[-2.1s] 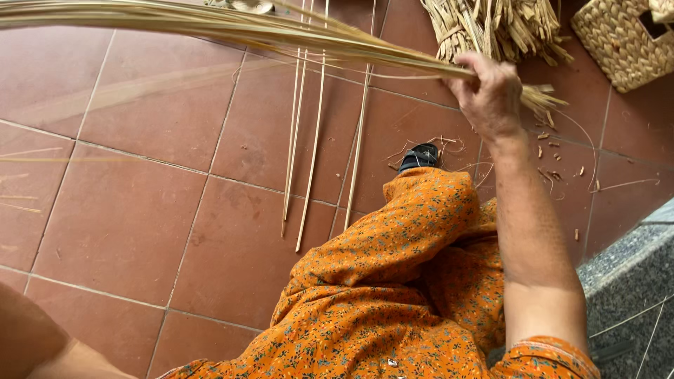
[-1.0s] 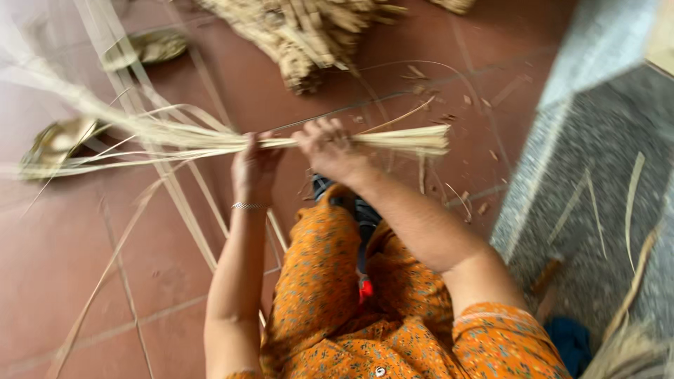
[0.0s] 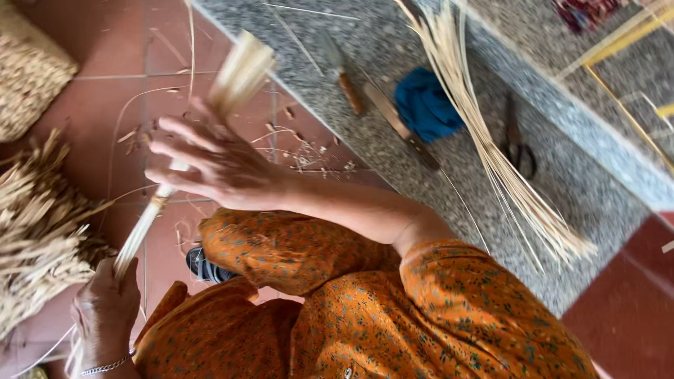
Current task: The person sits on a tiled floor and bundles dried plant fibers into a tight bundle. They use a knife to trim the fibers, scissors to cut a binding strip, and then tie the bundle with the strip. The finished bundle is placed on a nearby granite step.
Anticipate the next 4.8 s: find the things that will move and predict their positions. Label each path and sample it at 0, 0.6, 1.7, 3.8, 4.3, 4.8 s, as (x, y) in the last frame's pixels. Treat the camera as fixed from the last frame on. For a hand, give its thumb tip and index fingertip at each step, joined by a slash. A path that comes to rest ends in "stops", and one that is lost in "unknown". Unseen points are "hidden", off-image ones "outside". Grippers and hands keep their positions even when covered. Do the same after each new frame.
long tied bundle of pale fiber strips: (142, 226) (103, 215) (90, 185) hidden hidden hidden
short tied bundle of pale fiber strips: (482, 142) (487, 124) (565, 138) hidden hidden hidden
left hand: (130, 265)/(116, 285) (129, 241)/(115, 253) (116, 219)/(107, 225) unknown
right hand: (181, 181)/(164, 174) (478, 109)/(488, 102) (533, 123)/(542, 112) unknown

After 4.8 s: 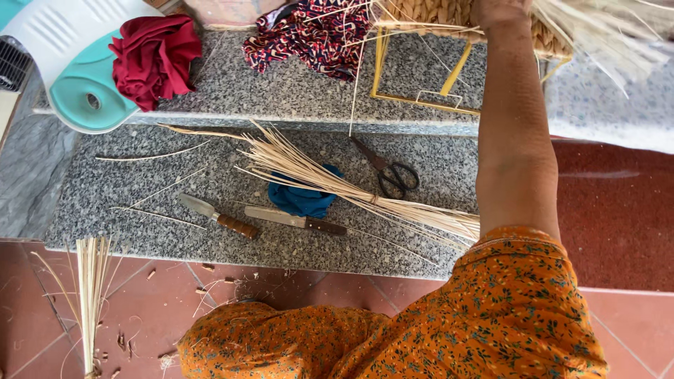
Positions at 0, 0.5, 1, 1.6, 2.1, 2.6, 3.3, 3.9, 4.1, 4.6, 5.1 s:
long tied bundle of pale fiber strips: hidden (93, 339) (95, 358) (93, 345) (185, 305) stops
short tied bundle of pale fiber strips: hidden hidden (353, 180) (334, 199) (312, 219) (247, 244) (157, 284) (181, 291) (183, 291) (203, 263) (224, 213)

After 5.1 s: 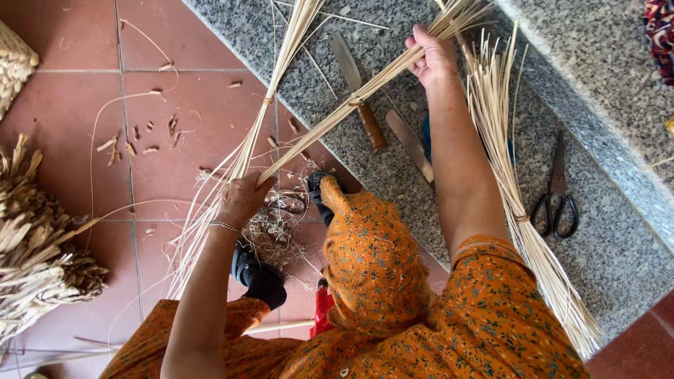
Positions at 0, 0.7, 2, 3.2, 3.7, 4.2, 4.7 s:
long tied bundle of pale fiber strips: (249, 145) (249, 145) (249, 145) (324, 133) (312, 128) (320, 134) (313, 143)
short tied bundle of pale fiber strips: (348, 106) (350, 118) (356, 108) (361, 112) (348, 97) (345, 105) (349, 112)
left hand: (276, 181)/(265, 187) (295, 197)/(290, 201) (262, 142)/(242, 130) (327, 140)/(323, 157) (314, 133)/(319, 147) (319, 152)/(319, 144) (282, 187)/(280, 173)
right hand: (414, 28)/(414, 33) (407, 45)/(407, 53) (382, 72)/(410, 62) (372, 64)/(378, 62) (360, 61)/(358, 58) (346, 70)/(339, 76) (381, 51)/(371, 67)

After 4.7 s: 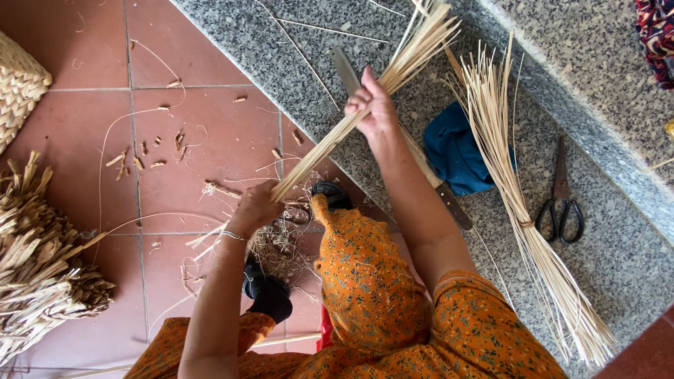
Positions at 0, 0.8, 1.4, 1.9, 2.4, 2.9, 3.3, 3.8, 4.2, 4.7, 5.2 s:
long tied bundle of pale fiber strips: (311, 160) (329, 145) (284, 170) (252, 199) (253, 203) (256, 203) (255, 202) (273, 180) (308, 149) (265, 175) (230, 206)
short tied bundle of pale fiber strips: (345, 126) (363, 117) (376, 98) (390, 95) (393, 95) (391, 96) (384, 98) (385, 98) (352, 91) stops
black-handled scissors: (560, 198) (560, 198) (560, 198) (560, 198) (560, 198) (560, 198) (560, 198) (560, 198) (560, 198) (581, 161) (603, 183)
left hand: (282, 204)/(279, 190) (288, 212)/(282, 203) (271, 212)/(265, 206) (245, 222)/(243, 199) (246, 220)/(261, 211) (264, 215)/(266, 220) (262, 218)/(267, 217) (260, 205)/(264, 207) (255, 193)/(259, 193) (252, 189)/(254, 191) (263, 192)/(264, 198)
right hand: (374, 65)/(365, 81) (407, 39)/(404, 52) (432, 11)/(427, 30) (439, 9)/(431, 24) (441, 12)/(431, 17) (438, 12)/(429, 18) (436, 11)/(427, 23) (451, 18)/(436, 24) (480, 146)/(479, 142) (577, 182)/(603, 161) (620, 176)/(622, 153)

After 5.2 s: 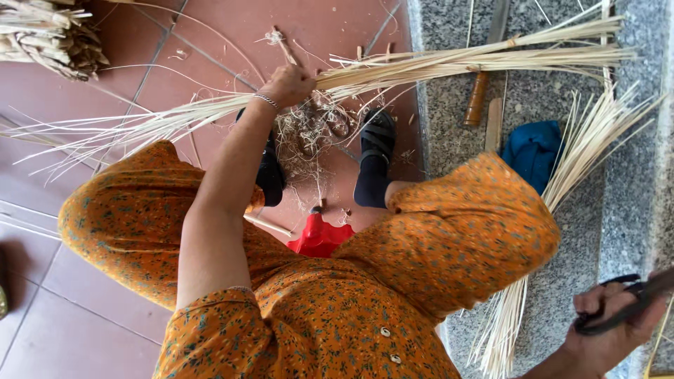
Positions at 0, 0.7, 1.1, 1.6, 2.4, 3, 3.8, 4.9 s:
black-handled scissors: (632, 298) (341, 159) (336, 127) (333, 115) (335, 118) (336, 114) stops
left hand: (311, 82)/(304, 88) (312, 83)/(313, 86) (313, 85)/(313, 92) (314, 87)/(314, 93) (315, 85)/(316, 90) stops
right hand: (627, 298)/(634, 282) (340, 156)/(333, 165) (334, 124)/(328, 135) (328, 114)/(323, 123) (328, 138)/(331, 128) (327, 131)/(329, 126) (325, 124)/(330, 120) (326, 130)/(330, 121)

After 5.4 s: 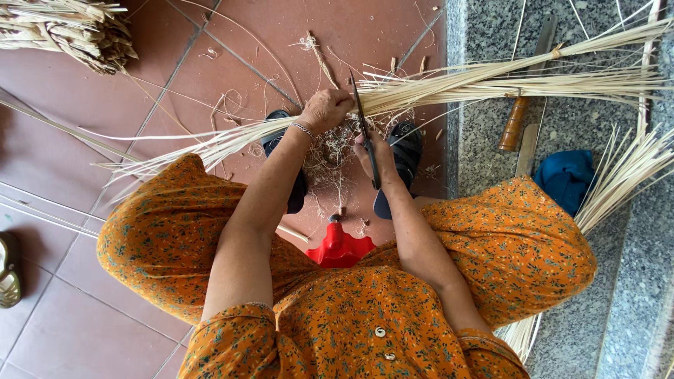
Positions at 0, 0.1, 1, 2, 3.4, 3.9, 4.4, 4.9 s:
long tied bundle of pale fiber strips: (395, 95) (395, 98) (488, 82) (488, 82) (488, 82) (488, 82) (488, 82) hidden
black-handled scissors: (365, 132) (368, 131) (337, 164) (331, 170) stops
loose bunch of pale fiber lengths: hidden hidden (334, 60) (386, 41) (456, 96) (447, 91) (429, 89) (436, 74)
left hand: (352, 104)/(353, 104) (352, 106)/(353, 105) (385, 50)/(368, 56) (378, 99)/(397, 24) (320, 124)/(320, 122) (312, 116)/(307, 125) (304, 82)/(303, 112) (269, 78)/(266, 78)
right hand: (357, 146)/(360, 142) (355, 144)/(360, 141) (332, 148)/(337, 132) outside (573, 71)/(563, 75) (580, 59)/(576, 63) (593, 47)/(578, 49) (594, 92)/(585, 96)

